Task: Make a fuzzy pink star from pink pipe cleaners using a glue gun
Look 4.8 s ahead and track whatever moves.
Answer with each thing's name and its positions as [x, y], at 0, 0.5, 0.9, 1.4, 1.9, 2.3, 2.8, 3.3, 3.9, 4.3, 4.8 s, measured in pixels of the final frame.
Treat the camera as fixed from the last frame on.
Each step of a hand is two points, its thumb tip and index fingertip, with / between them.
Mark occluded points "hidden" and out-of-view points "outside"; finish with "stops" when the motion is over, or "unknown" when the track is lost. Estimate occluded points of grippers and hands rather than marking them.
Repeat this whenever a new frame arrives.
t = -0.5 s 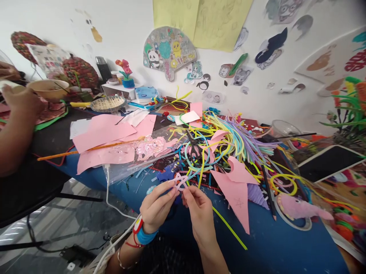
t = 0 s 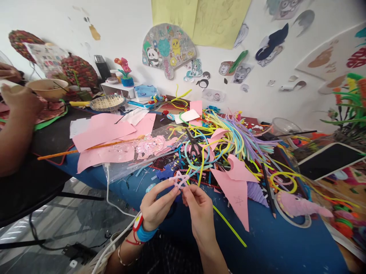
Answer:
pink pipe cleaner star: [181, 180] [181, 180] [183, 182] [185, 183] [185, 185] [183, 186] [181, 190] [175, 188] [152, 174] [128, 168] [156, 171]
blue glue gun: [167, 173] [167, 173] [167, 173] [167, 173] [167, 173] [167, 173] [167, 173] [167, 173] [169, 173] [169, 179] [200, 190]
left hand: [174, 192]/[178, 190] [173, 193]/[176, 189] [177, 188]/[178, 190] [181, 190]/[180, 194] [183, 191]/[181, 198] [179, 189]/[180, 194] [177, 192]/[176, 184] [177, 199]/[177, 201] [153, 183]/[156, 189] [134, 173]/[138, 178] [158, 180]/[161, 187]
right hand: [185, 188]/[182, 194] [186, 188]/[183, 195] [188, 188]/[185, 195] [190, 191]/[186, 198] [190, 193]/[187, 201] [188, 193]/[185, 202] [186, 195]/[185, 206] [181, 194]/[179, 202] [166, 185]/[176, 173] [173, 193]/[174, 176] [203, 194]/[182, 195]

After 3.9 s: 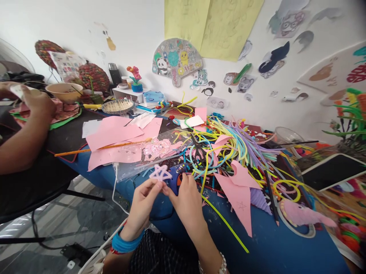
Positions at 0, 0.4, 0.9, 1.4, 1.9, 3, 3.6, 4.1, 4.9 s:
pink pipe cleaner star: [161, 174] [139, 168] [164, 172] [166, 173] [167, 172] [167, 172] [166, 175] [161, 175] [179, 188]
blue glue gun: [175, 175] [175, 181] [205, 191] [201, 194] [200, 194] [199, 193] [195, 188] [173, 178] [169, 176]
short pink pipe cleaner piece: hidden hidden [201, 193] [190, 200] [187, 200] [187, 200] [180, 193] hidden hidden
left hand: [162, 182]/[164, 188] [144, 173]/[147, 177] [166, 180]/[168, 187] [168, 180]/[170, 188] [168, 180]/[170, 188] [168, 180]/[169, 189] [166, 183]/[168, 192] [159, 181]/[161, 191] [176, 194]/[174, 204]
right hand: [171, 187]/[181, 175] [178, 194]/[179, 178] [208, 195]/[188, 196] [202, 199]/[185, 205] [199, 196]/[187, 206] [198, 195]/[189, 207] [190, 192]/[187, 196] [162, 187]/[175, 173] [189, 186]/[187, 187]

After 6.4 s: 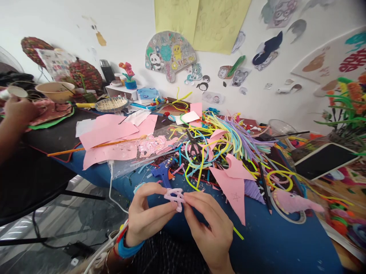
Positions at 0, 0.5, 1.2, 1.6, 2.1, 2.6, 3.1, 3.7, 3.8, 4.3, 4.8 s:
pink pipe cleaner star: [175, 198] [174, 199] [175, 198] [178, 192] [181, 185] [181, 185] [179, 211] [179, 223] [178, 220] [182, 206] [182, 204]
left hand: [172, 202]/[176, 205] [171, 202]/[175, 207] [170, 203]/[176, 208] [175, 200]/[172, 188] [180, 193]/[180, 195] [181, 191]/[180, 199] [182, 210]/[182, 204] [183, 220]/[186, 219] [182, 217]/[187, 218] [185, 207]/[185, 211] [188, 206]/[184, 210]
right hand: [188, 204]/[182, 201] [188, 208]/[179, 204] [193, 215]/[181, 203] [190, 198]/[185, 198] [187, 191]/[188, 188] [187, 193]/[189, 189] [190, 207]/[187, 207] [192, 217]/[188, 220] [192, 217]/[188, 219] [189, 208]/[188, 207] [192, 208]/[190, 207]

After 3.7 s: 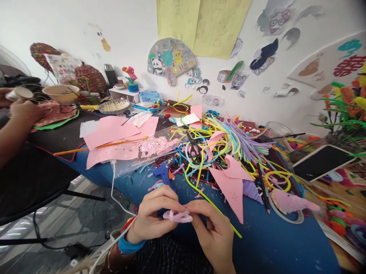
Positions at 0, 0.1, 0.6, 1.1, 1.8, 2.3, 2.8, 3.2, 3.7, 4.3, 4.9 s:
pink pipe cleaner star: [178, 217] [177, 215] [181, 202] [182, 201] [209, 219] [221, 219] [218, 221] [215, 223] [211, 225] [210, 223] [207, 219]
left hand: [182, 215]/[185, 213] [182, 212]/[185, 212] [185, 203]/[184, 207] [187, 202]/[183, 206] [215, 217]/[213, 225] [225, 232]/[219, 227] [215, 225]/[211, 233] [210, 228]/[206, 234] [201, 229]/[201, 233] [202, 230]/[200, 232] [205, 222]/[200, 230]
right hand: [191, 212]/[187, 214] [190, 212]/[187, 213] [188, 204]/[187, 203] [191, 205]/[189, 204] [214, 228]/[211, 227] [228, 225]/[222, 229] [222, 223]/[217, 223] [217, 226]/[215, 226] [213, 228]/[212, 231] [212, 226]/[211, 233] [210, 228]/[207, 227]

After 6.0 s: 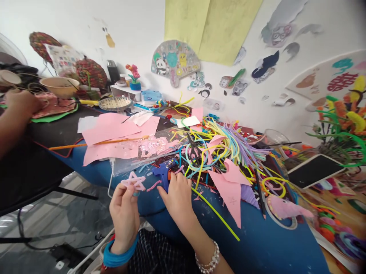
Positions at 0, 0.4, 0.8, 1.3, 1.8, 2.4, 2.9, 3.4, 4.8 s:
pink pipe cleaner star: [134, 183] [145, 178] [160, 179] [163, 185] [164, 188] [164, 189] [165, 188] [165, 188] [179, 203]
blue glue gun: [163, 173] [174, 177] [199, 186] [200, 203] [201, 205] [201, 207] [201, 207] [200, 206] [170, 170]
left hand: [134, 184]/[136, 188] [144, 179]/[144, 182] [157, 177]/[158, 181] [160, 182]/[160, 183] [160, 185]/[162, 187] [161, 186]/[160, 188] [162, 186]/[162, 187] [161, 187]/[162, 189] [170, 204]/[174, 211]
right hand: [161, 185]/[170, 176] [173, 189]/[177, 175] [195, 190]/[186, 187] [215, 217]/[188, 211] [210, 218]/[186, 215] [212, 221]/[187, 218] [208, 222]/[188, 220] [202, 218]/[188, 215] [171, 185]/[171, 182]

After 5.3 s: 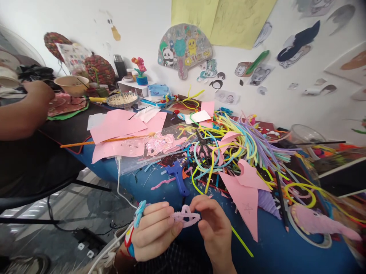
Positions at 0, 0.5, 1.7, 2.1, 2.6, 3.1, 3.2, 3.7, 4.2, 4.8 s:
pink pipe cleaner star: [186, 217] [188, 224] [194, 227] [192, 227] [193, 227] [189, 240] [191, 248] [206, 246] [203, 243] [204, 243]
left hand: [171, 217]/[173, 232] [174, 241]/[176, 237] [185, 216]/[191, 221] [189, 215]/[192, 223] [157, 203]/[163, 219] [168, 228]/[175, 239] [174, 236]/[176, 241] [212, 257]/[209, 242] [205, 247]/[204, 229] [192, 232]/[198, 231]
right hand: [202, 216]/[195, 212] [196, 224]/[199, 230] [201, 230]/[204, 235] [196, 222]/[195, 222] [201, 223]/[200, 230] [201, 249]/[200, 256] [203, 256]/[201, 262] [214, 246]/[210, 252] [211, 247]/[208, 253] [211, 245]/[212, 255]

